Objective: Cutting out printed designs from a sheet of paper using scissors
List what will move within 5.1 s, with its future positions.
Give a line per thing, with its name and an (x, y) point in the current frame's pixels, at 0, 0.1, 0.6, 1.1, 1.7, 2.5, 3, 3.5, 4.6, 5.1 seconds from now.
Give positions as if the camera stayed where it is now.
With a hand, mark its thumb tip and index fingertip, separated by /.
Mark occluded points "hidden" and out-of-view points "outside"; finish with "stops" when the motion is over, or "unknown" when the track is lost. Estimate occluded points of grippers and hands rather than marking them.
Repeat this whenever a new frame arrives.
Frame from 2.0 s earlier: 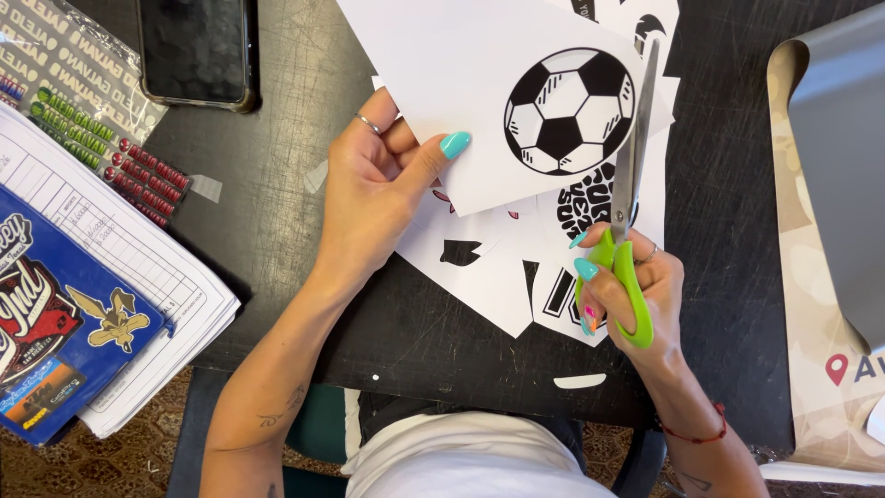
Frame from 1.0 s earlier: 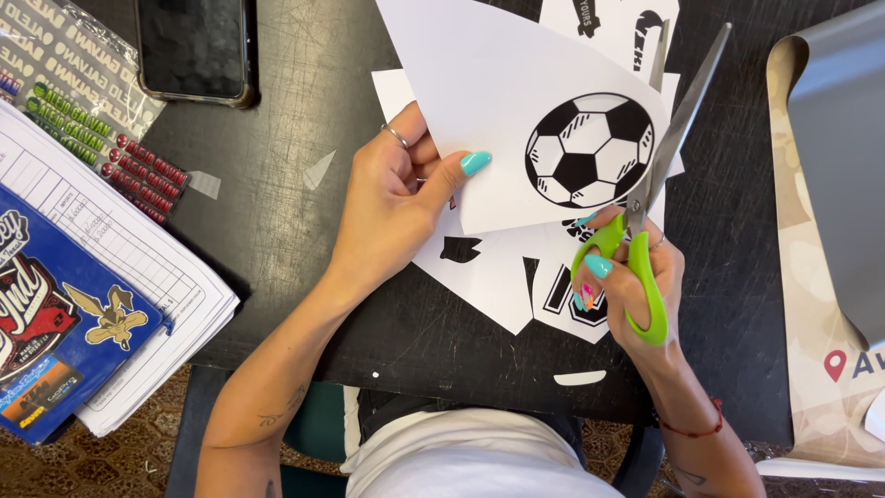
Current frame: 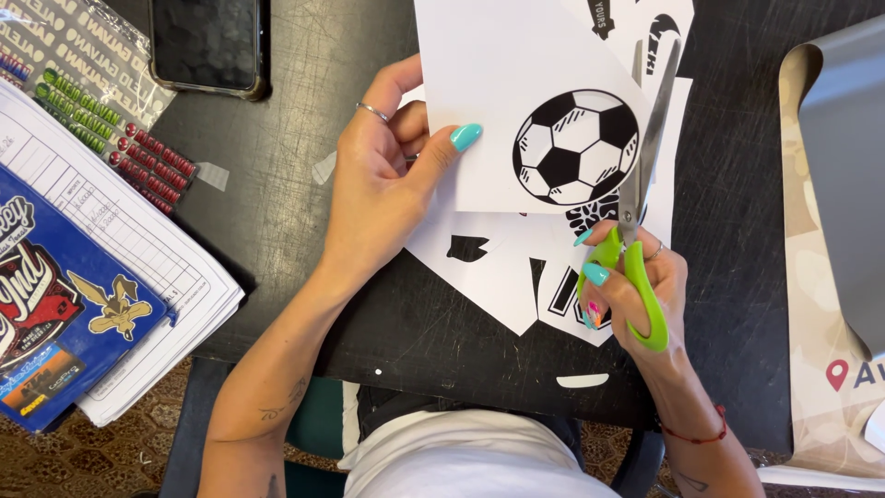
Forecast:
green-handled scissors: (628, 221) (625, 221) (614, 225) (602, 232) (591, 237) (574, 243) (571, 247) (593, 240) (605, 228) (600, 228)
soccer ball paper cutout: (575, 147) (572, 147) (554, 147) (524, 151) (501, 155) (471, 161) (458, 166) (533, 134) (548, 168) (536, 163)
white paper sheet around the soccer ball print: (505, 76) (503, 77) (495, 73) (478, 75) (464, 77) (449, 78) (434, 79) (522, 47) (569, 78) (561, 75)
left hand: (466, 128)/(451, 68) (464, 123)/(449, 63) (449, 112)/(429, 53) (426, 103)/(401, 40) (405, 94)/(387, 46) (376, 81)/(368, 40) (373, 79)/(359, 40) (492, 163)/(479, 151) (504, 188)/(504, 137) (497, 175)/(493, 129)
right hand: (589, 264)/(583, 247) (589, 266)/(582, 250) (583, 268)/(575, 252) (573, 278)/(563, 262) (572, 287)/(558, 269) (560, 296)/(546, 279) (561, 301)/(549, 289) (553, 283)/(549, 260) (568, 268)/(563, 247) (563, 269)/(558, 250)

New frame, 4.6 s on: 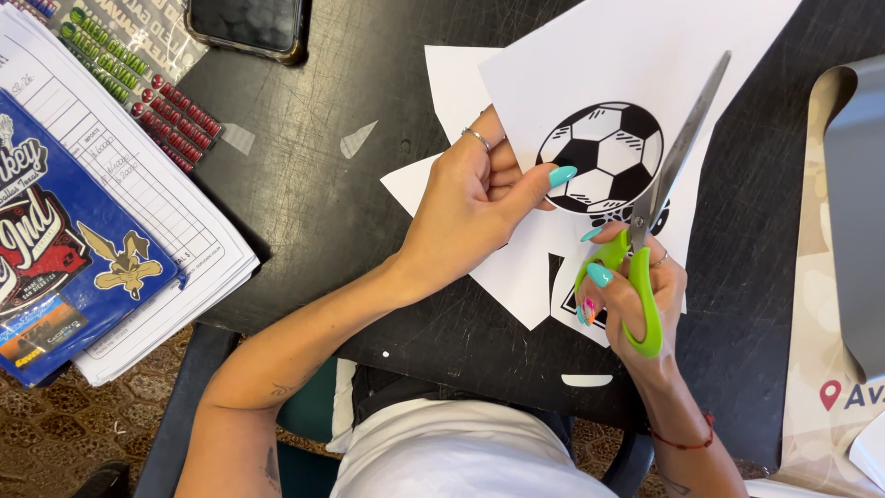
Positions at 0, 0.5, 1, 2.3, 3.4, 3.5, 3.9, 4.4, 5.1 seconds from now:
green-handled scissors: (639, 225) (634, 226) (628, 229) (612, 235) (603, 238) (602, 238) (617, 236) (633, 231) (633, 229)
soccer ball paper cutout: (600, 156) (591, 150) (582, 145) (557, 135) (537, 127) (537, 126) (579, 143) (596, 170) (592, 164)
white paper sheet around the soccer ball print: (636, 66) (631, 61) (635, 56) (649, 49) (650, 58) (650, 55) (701, 103) (718, 133) (714, 132)
left hand: (554, 173)/(558, 122) (549, 158)/(549, 112) (535, 146)/(537, 103) (513, 120)/(511, 62) (503, 103)/(483, 48) (498, 98)/(479, 74) (546, 173)/(543, 75) (553, 194)/(572, 106) (550, 187)/(571, 93)
right hand: (597, 263)/(592, 242) (593, 263)/(587, 245) (589, 271)/(585, 253) (590, 291)/(575, 265) (570, 276)/(564, 267) (571, 279)/(565, 268) (573, 281)/(571, 250) (590, 271)/(588, 243) (592, 270)/(592, 249)

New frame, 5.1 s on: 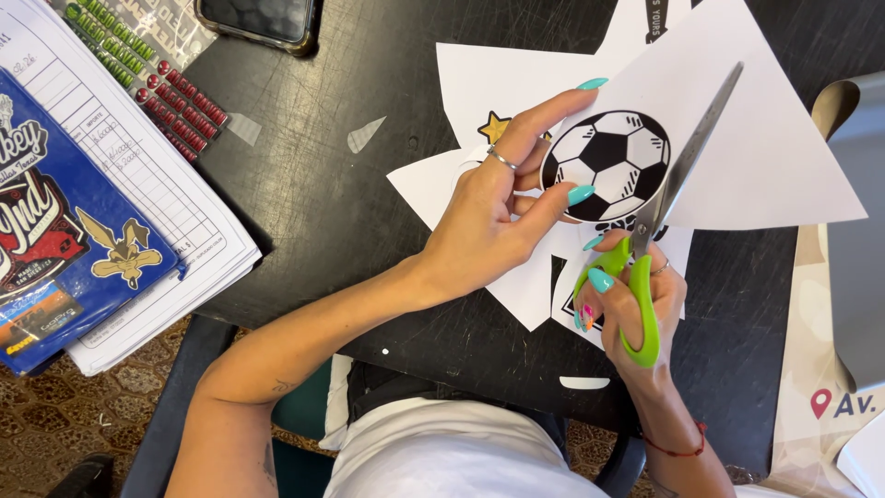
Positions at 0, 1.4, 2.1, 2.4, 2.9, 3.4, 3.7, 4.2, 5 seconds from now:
green-handled scissors: (640, 232) (634, 236) (633, 237) (631, 238) (629, 239) (625, 240) (621, 241) stops
soccer ball paper cutout: (606, 166) (593, 151) (590, 145) (587, 141) (582, 135) (575, 129) (570, 126) (564, 123) (556, 120)
white paper sheet around the soccer ball print: (730, 138) (715, 136) (705, 141) (699, 140) (691, 140) (680, 139) (675, 140) (664, 140) (651, 138)
left hand: (562, 188)/(588, 94) (549, 165)/(576, 59) (543, 157)/(565, 47) (539, 150)/(560, 39) (539, 141)/(543, 31) (528, 126)/(532, 22) (525, 120)/(527, 16) (518, 112)/(520, 13) (518, 105)/(508, 3)
right hand: (598, 272)/(598, 252) (596, 275)/(592, 260) (597, 279)/(591, 264) (595, 279)/(588, 269) (600, 289)/(589, 269) (599, 295)/(584, 272) (599, 297)/(582, 273) (590, 293)/(578, 272) (589, 294)/(577, 277)

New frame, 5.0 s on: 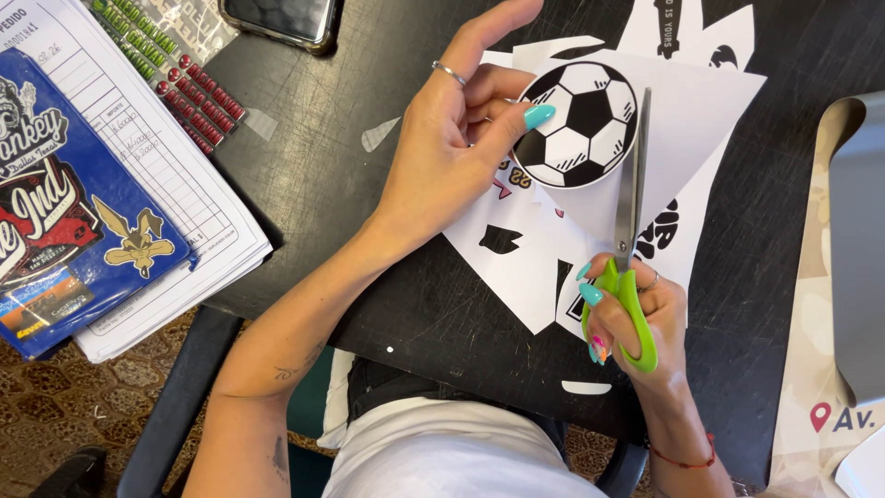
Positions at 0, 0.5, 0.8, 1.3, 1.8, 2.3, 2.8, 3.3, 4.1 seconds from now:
green-handled scissors: (624, 248) (629, 247) (628, 253) (646, 244) (647, 244) (648, 245) stops
soccer ball paper cutout: (574, 125) (593, 111) (595, 140) (615, 182) (614, 183) (613, 178) (613, 175) (611, 171) (608, 165)
white paper sheet around the soccer ball print: (666, 145) (675, 144) (679, 154) (702, 182) (700, 183) (702, 185) (702, 186) (699, 189) (693, 201)
left hand: (537, 109)/(533, 10) (522, 82)/(517, 22) (578, 160)/(589, 139) (593, 198)/(606, 195) (598, 202)/(616, 181) (595, 194)/(612, 185) (592, 191)/(611, 174) (589, 186)/(606, 172) (583, 180)/(606, 141)
right hand: (597, 299)/(585, 282) (597, 295)/(587, 278) (583, 292)/(583, 268) (598, 278)/(601, 259) (597, 279)/(601, 261) (605, 285)/(601, 264) (604, 280)/(602, 262) (606, 286)/(603, 266) (606, 298)/(601, 275)

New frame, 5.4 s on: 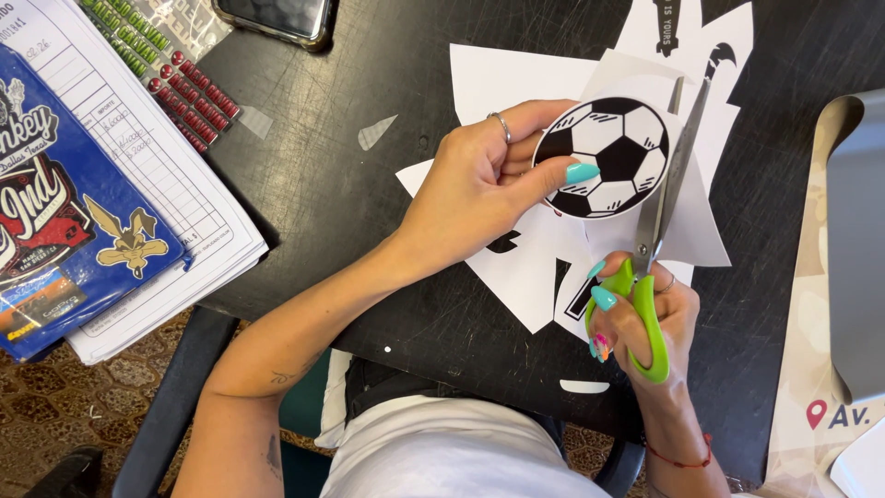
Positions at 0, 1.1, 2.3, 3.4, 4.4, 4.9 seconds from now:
green-handled scissors: (643, 253) (635, 254) (623, 256) (615, 251) (631, 245) (629, 244)
soccer ball paper cutout: (602, 158) (591, 148) (573, 136) (569, 134) (587, 187) (585, 182)
white paper sheet around the soccer ball print: (673, 214) (629, 219) (552, 212) (541, 205) (532, 225) (532, 229)
left hand: (580, 164)/(592, 114) (563, 149)/(582, 87) (553, 128)/(569, 68) (553, 124)/(564, 67) (560, 173)/(594, 118) (566, 167)/(590, 108)
right hand: (602, 290)/(601, 280) (605, 305)/(593, 281) (591, 298)/(581, 286) (585, 302)/(579, 281) (590, 285)/(588, 264) (588, 288)/(586, 268)

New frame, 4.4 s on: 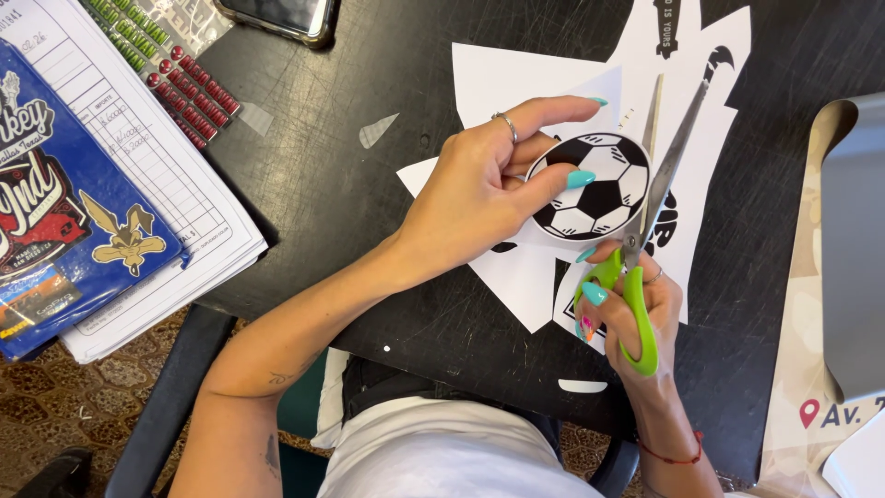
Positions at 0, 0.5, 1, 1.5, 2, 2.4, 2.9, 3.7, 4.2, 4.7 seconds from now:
green-handled scissors: (632, 245) (630, 243) (625, 245) (621, 245) (634, 244) outside outside outside outside (674, 269)
soccer ball paper cutout: (588, 187) (585, 182) (581, 178) (575, 173) (567, 158) (468, 39) outside stops
white paper sheet around the soccer ball print: (532, 224) (533, 228) (526, 229) (522, 220) (517, 212) stops
paper sheet with daisy, lips and bow prints: (664, 26) (664, 26) (664, 26) (664, 26) (664, 26) (664, 26) (664, 26) (648, 13) outside outside
left hand: (564, 172)/(598, 117) (570, 166)/(594, 108) (564, 162)/(589, 100) (564, 153)/(584, 93) (568, 148)/(580, 91) (469, 12)/(443, 21) (551, 117)/(585, 42) (657, 54)/outside outside outside
right hand: (590, 284)/(589, 263) (588, 288)/(586, 267) (593, 300)/(583, 269) (598, 296)/(583, 273) (602, 292)/(592, 274) (802, 317)/(801, 300) (879, 340)/(872, 314) outside (817, 269)/(865, 197) (627, 343)/(604, 289)

